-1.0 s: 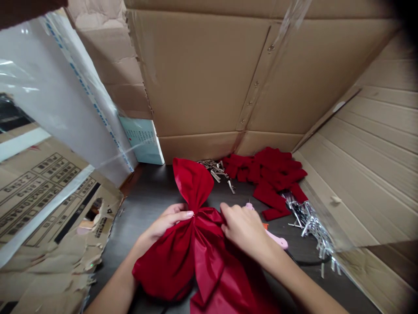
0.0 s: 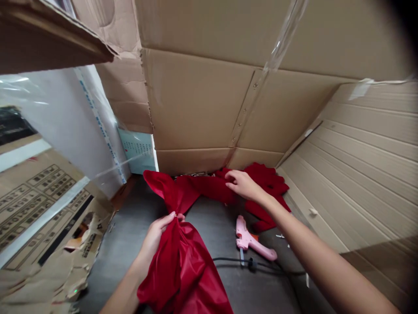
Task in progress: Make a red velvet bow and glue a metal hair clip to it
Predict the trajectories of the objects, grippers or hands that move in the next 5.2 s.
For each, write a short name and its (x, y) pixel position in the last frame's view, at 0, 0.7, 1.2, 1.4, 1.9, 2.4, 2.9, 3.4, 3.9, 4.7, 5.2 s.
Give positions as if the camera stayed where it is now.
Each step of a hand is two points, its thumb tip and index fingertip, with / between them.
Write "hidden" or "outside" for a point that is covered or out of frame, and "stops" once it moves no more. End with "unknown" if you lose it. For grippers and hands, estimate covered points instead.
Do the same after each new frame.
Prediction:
large red velvet bow: (177, 222) (184, 226) (194, 225) (196, 226) (198, 235) (207, 236) (211, 240) (218, 247) stops
small red velvet strip: hidden hidden hidden (275, 213) (244, 221) (233, 233) (228, 239) (229, 245) (228, 246) (225, 246) (224, 249)
left hand: (177, 213)/(182, 218) (184, 220)/(176, 216) (194, 221)/(189, 211) (196, 223)/(192, 213) (202, 229)/(198, 221) (209, 237)/(206, 226) (212, 244)/(209, 230) (220, 257)/(219, 239) (223, 259)/(221, 236) (223, 258)/(218, 234) (223, 262)/(220, 235)
right hand: (229, 183)/(226, 181) (280, 221)/(276, 218) (267, 215)/(268, 211) (269, 218)/(274, 218) (256, 222)/(259, 217) (245, 234)/(245, 239) (243, 247)/(233, 249) (244, 250)/(236, 257) (236, 251)/(225, 254) (229, 251)/(223, 252) (231, 253)/(224, 255)

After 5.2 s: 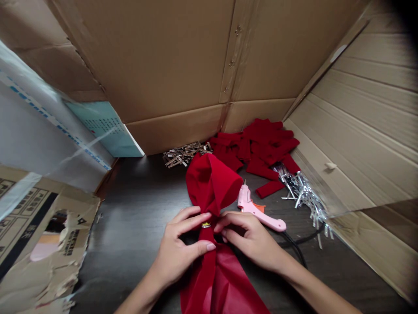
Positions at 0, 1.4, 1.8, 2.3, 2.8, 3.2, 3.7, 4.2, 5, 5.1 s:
large red velvet bow: (208, 230) (211, 225) (211, 227) (212, 229) (215, 232) (217, 234) (216, 240) (217, 238) (219, 235) (218, 234)
small red velvet strip: (216, 228) (216, 229) (214, 230) (214, 233) (211, 235) (210, 239) (205, 241) (206, 233) stops
left hand: (214, 243)/(209, 214) (214, 241)/(209, 214) (213, 243)/(211, 216) (213, 246)/(215, 218) (219, 241)/(220, 220) (214, 244)/(224, 226) (210, 251)/(201, 206) (214, 242)/(197, 204) (224, 240)/(217, 240) (223, 241)/(214, 242)
right hand: (224, 230)/(215, 234) (221, 218)/(217, 221) (218, 237)/(217, 223) (214, 231)/(217, 228) (213, 231)/(214, 222) (214, 232)/(212, 215) (214, 244)/(216, 241) (218, 239)/(224, 238) unknown

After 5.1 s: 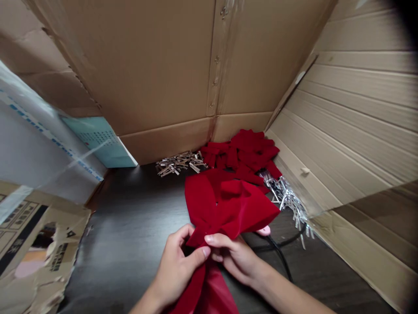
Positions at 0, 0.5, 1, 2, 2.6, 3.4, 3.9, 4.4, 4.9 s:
large red velvet bow: (206, 240) (205, 234) (203, 232) (206, 234) (211, 236) (212, 236) (212, 237) (199, 232) (199, 236)
small red velvet strip: (198, 237) (198, 236) (197, 234) (200, 239) (204, 246) (213, 252) (215, 252) (199, 230) (199, 235)
left hand: (211, 246)/(203, 248) (211, 241)/(198, 244) (208, 238)/(199, 246) (209, 241)/(198, 247) (208, 245)/(206, 255) (204, 252)/(214, 258) (211, 248)/(211, 248) (202, 232)/(200, 223) (198, 237)/(198, 228)
right hand: (206, 241)/(214, 244) (206, 232)/(215, 241) (205, 230)/(217, 238) (204, 236)/(207, 237) (209, 238)/(213, 244) (214, 236)/(212, 241) unknown

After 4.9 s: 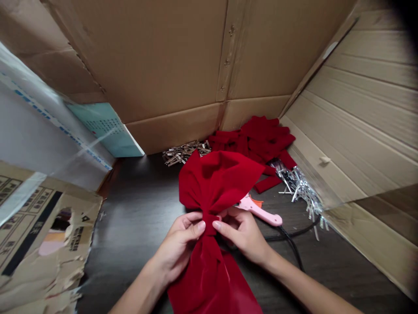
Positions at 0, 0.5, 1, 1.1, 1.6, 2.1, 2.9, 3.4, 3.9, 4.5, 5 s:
large red velvet bow: (209, 223) (209, 230) (210, 230) (210, 229) (211, 228) (209, 230) (210, 233) (211, 230) (211, 231) (211, 226) (210, 227)
small red velvet strip: (209, 222) (213, 231) (215, 231) (215, 231) (216, 232) (215, 233) (218, 237) (215, 235) (214, 235) (214, 227) (212, 226)
left hand: (208, 224)/(207, 215) (210, 234)/(215, 228) (209, 231)/(213, 217) (210, 231)/(212, 217) (209, 229)/(215, 225) (208, 230)/(215, 232) unknown
right hand: (212, 223)/(217, 225) (212, 229)/(220, 239) (213, 228)/(224, 241) (214, 228)/(224, 241) (215, 226)/(224, 243) (216, 228)/(228, 244) (216, 231)/(230, 244) (215, 230)/(225, 244) (212, 230)/(217, 240) (213, 223)/(224, 234) (212, 226)/(222, 236)

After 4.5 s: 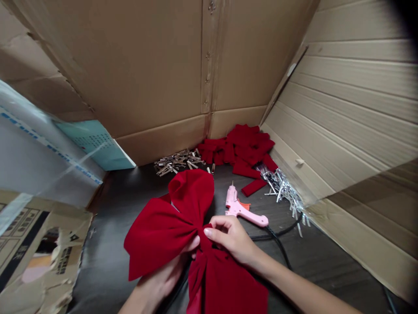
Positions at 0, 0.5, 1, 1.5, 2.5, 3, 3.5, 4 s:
large red velvet bow: (202, 234) (202, 235) (201, 237) (199, 234) (203, 241) (201, 239) (201, 247) (201, 239)
small red velvet strip: (205, 235) (203, 234) (202, 235) (199, 234) (203, 240) (203, 240) (209, 245) (207, 239)
left hand: (203, 241)/(202, 230) (207, 240)/(210, 238) (203, 239)/(186, 262) (197, 232)/(189, 245) (200, 239)/(198, 247) (203, 245)/(201, 251) (202, 255)/(199, 243) (202, 245)/(207, 238)
right hand: (203, 230)/(216, 241) (203, 234)/(214, 243) (201, 235)/(214, 241) (201, 237)/(209, 237) (201, 248)/(212, 250) (205, 238)/(216, 243) (205, 248)/(223, 257) (206, 235)/(222, 250)

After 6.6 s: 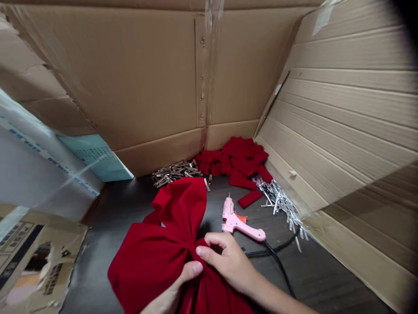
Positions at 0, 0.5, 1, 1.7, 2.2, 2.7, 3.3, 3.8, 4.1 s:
large red velvet bow: (195, 251) (193, 249) (197, 254) (196, 257) (197, 261) (194, 262) (193, 256) stops
small red velvet strip: (199, 249) (195, 248) (197, 254) (197, 258) (200, 263) (200, 259) (200, 252) stops
left hand: (196, 259)/(198, 250) (195, 258)/(195, 250) (195, 263)/(180, 280) (195, 256)/(193, 270) (198, 264)/(198, 259) (191, 261)/(191, 255) (195, 252)/(192, 242) (193, 249)/(190, 241) (193, 249)/(192, 247)
right hand: (195, 246)/(211, 260) (196, 246)/(201, 253) (196, 253)/(205, 254) (201, 257)/(207, 252) (198, 257)/(207, 259) (197, 265)/(199, 263) (195, 262)/(201, 250) (193, 257)/(199, 245) (193, 257)/(199, 248)

